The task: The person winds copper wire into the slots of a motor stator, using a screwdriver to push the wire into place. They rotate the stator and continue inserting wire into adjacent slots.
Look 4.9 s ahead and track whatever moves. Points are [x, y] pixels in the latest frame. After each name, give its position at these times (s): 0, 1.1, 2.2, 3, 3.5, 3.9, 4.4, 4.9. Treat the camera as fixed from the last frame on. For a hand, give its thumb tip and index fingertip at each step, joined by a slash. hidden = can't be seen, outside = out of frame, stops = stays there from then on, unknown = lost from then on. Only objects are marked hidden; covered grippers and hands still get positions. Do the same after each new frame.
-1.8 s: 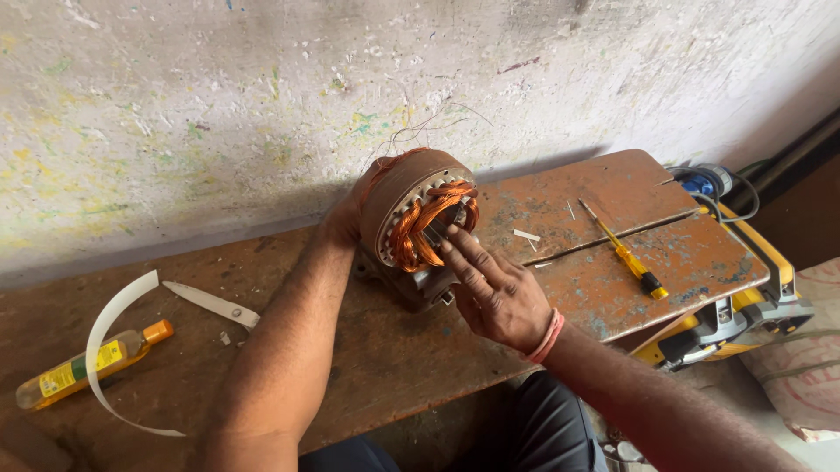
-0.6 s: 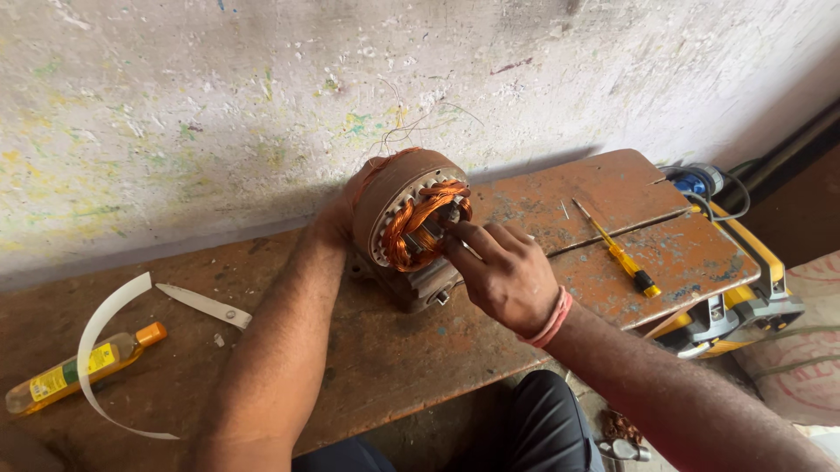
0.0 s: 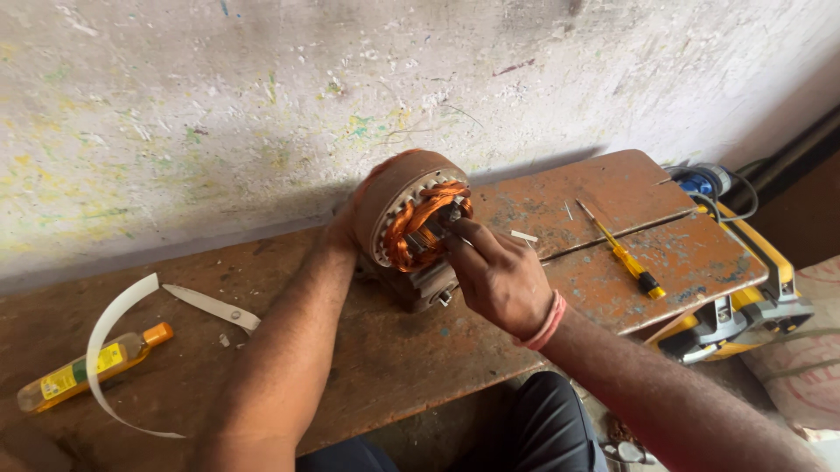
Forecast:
left hand: [440, 145]/[466, 137] [446, 135]/[474, 128] [396, 161]/[427, 151] [380, 151]/[409, 141] [395, 199]/[424, 185] [407, 173]/[440, 161] [400, 162]/[447, 148] [397, 154]/[448, 139]
right hand: [456, 258]/[444, 236] [457, 271]/[422, 225] [440, 294]/[440, 232] [442, 305]/[453, 268] [434, 273]/[442, 234] [453, 251]/[449, 240] [456, 254]/[457, 241] [459, 262]/[449, 235]

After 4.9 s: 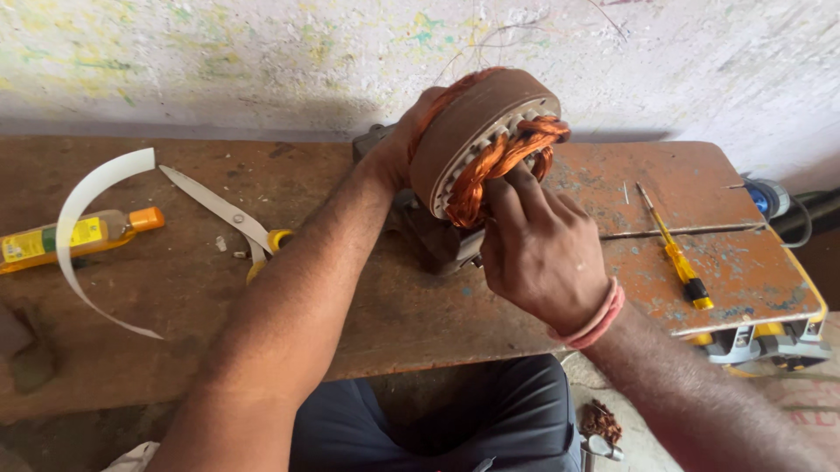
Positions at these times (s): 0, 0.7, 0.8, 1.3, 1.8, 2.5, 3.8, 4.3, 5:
left hand: [458, 78]/[518, 76] [452, 81]/[510, 79] [449, 86]/[505, 77] [460, 87]/[508, 87] [470, 82]/[516, 89] [465, 93]/[503, 82] [457, 90]/[499, 78] [455, 87]/[499, 83] [462, 85]/[507, 82]
right hand: [497, 220]/[496, 187] [502, 212]/[503, 189] [505, 207]/[503, 189] [501, 207]/[507, 196] [509, 208]/[506, 194] [533, 207]/[513, 192] [529, 213]/[496, 195] [523, 199]/[508, 192] [479, 260]/[516, 204]

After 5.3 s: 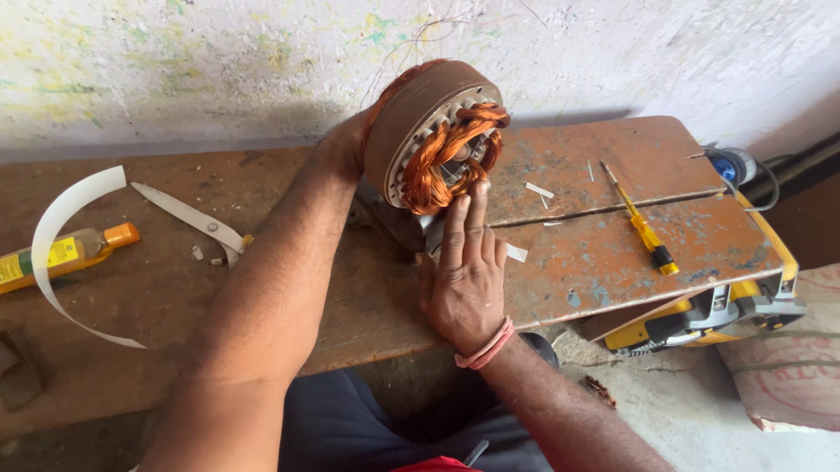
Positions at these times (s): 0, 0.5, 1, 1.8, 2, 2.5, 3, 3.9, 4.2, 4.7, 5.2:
yellow and black screwdriver: [643, 227] [643, 227] [643, 227] [643, 227] [643, 227] [643, 227] [643, 227] [592, 222] [565, 174] [559, 191] [537, 144]
left hand: [420, 82]/[464, 74] [416, 83]/[458, 75] [406, 91]/[448, 81] [413, 95]/[452, 82] [418, 97]/[456, 87] [410, 91]/[449, 77] [406, 76]/[453, 79] [414, 88]/[461, 84] [416, 91]/[462, 86] [420, 95]/[466, 84] [422, 100]/[466, 85]
right hand: [429, 259]/[469, 194] [466, 179]/[506, 116] [474, 163]/[491, 119] [477, 213]/[465, 149] [461, 217]/[453, 146] [463, 222]/[457, 143] [464, 242]/[473, 157] [602, 207]/[582, 185] [558, 191]/[555, 170] [530, 181]/[530, 182] [508, 180]/[513, 180]

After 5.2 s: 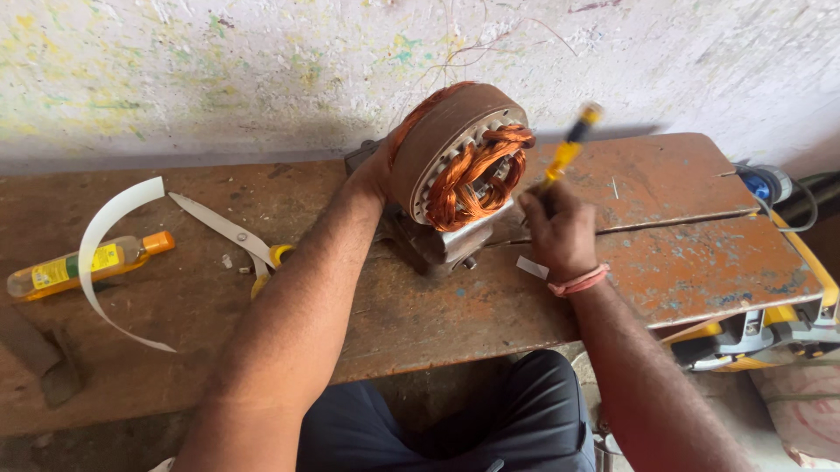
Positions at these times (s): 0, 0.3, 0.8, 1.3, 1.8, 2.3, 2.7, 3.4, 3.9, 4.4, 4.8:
yellow and black screwdriver: [560, 160] [690, 229] [591, 246] [618, 233] [572, 255] [545, 245] [585, 262] [587, 257] [564, 249] [602, 278] [575, 281]
left hand: [446, 116]/[489, 102] [450, 119]/[492, 102] [455, 120]/[495, 100] [460, 119]/[498, 97] [462, 144]/[487, 86] [456, 135]/[486, 88] [445, 104]/[486, 84] [456, 125]/[487, 86] [446, 106]/[485, 89] [443, 106]/[480, 88] [447, 95]/[489, 94]
right hand: [530, 195]/[534, 195] [583, 191]/[578, 191] [508, 188]/[510, 182] [530, 191]/[516, 180] [504, 198]/[500, 187] [519, 212]/[495, 197] [529, 214]/[514, 202] [521, 208]/[517, 196] [516, 204]/[503, 198] [546, 233]/[531, 216] [513, 226]/[510, 215]

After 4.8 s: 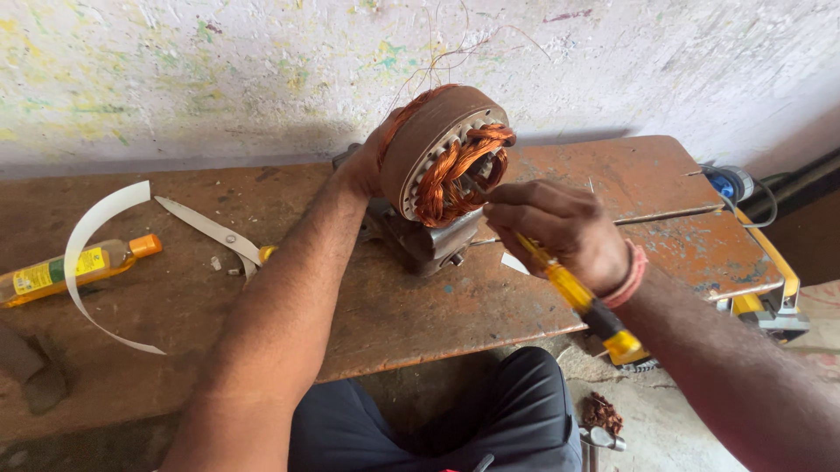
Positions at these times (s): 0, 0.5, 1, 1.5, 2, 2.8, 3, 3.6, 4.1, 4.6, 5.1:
yellow and black screwdriver: [556, 273] [524, 266] [528, 253] [564, 259] [535, 238] [539, 238] [539, 234] [538, 232] [694, 230] [549, 244] [564, 258]
left hand: [430, 100]/[471, 99] [434, 111]/[468, 99] [430, 108]/[464, 102] [432, 104]/[469, 106] [420, 125]/[454, 98] [471, 256]/[451, 168] [487, 245]/[441, 170] [486, 247]/[447, 174] [416, 237]/[401, 188] [407, 118]/[418, 99] [435, 114]/[444, 123]
right hand: [497, 224]/[493, 214] [489, 223]/[473, 202] [485, 207]/[477, 195] [492, 209]/[494, 198] [489, 203]/[482, 197] [491, 199]/[481, 192] [488, 195]/[478, 187] [486, 194]/[475, 183] [574, 186]/[564, 189] [547, 262]/[558, 251] [446, 267]/[454, 187]

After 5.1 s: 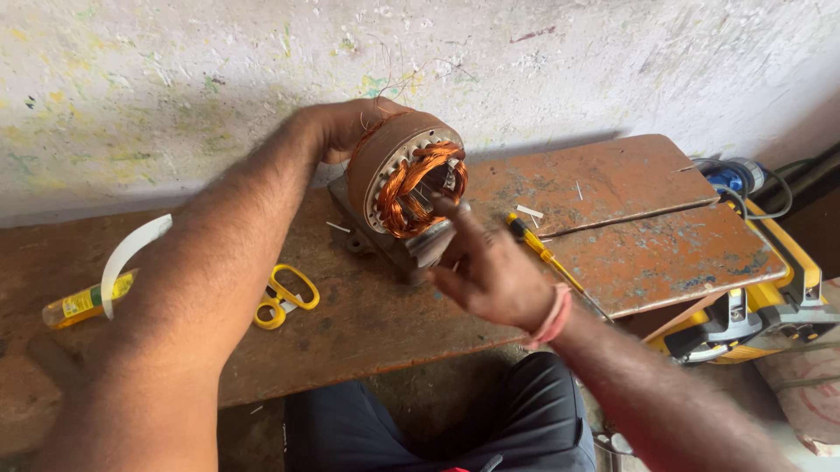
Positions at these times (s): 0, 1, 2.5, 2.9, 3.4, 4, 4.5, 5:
left hand: [421, 134]/[435, 141] [412, 181]/[438, 150] [417, 161]/[439, 133] [423, 174]/[442, 139] [405, 179]/[417, 154] [408, 185]/[425, 152] [431, 187]/[448, 155] [410, 158]/[415, 156]
right hand: [440, 276]/[442, 200] [436, 283]/[433, 210] [459, 263]/[466, 221] [443, 264]/[441, 200] [477, 234]/[447, 190] [446, 261]/[457, 191] [442, 276]/[440, 204] [454, 239]/[435, 184]

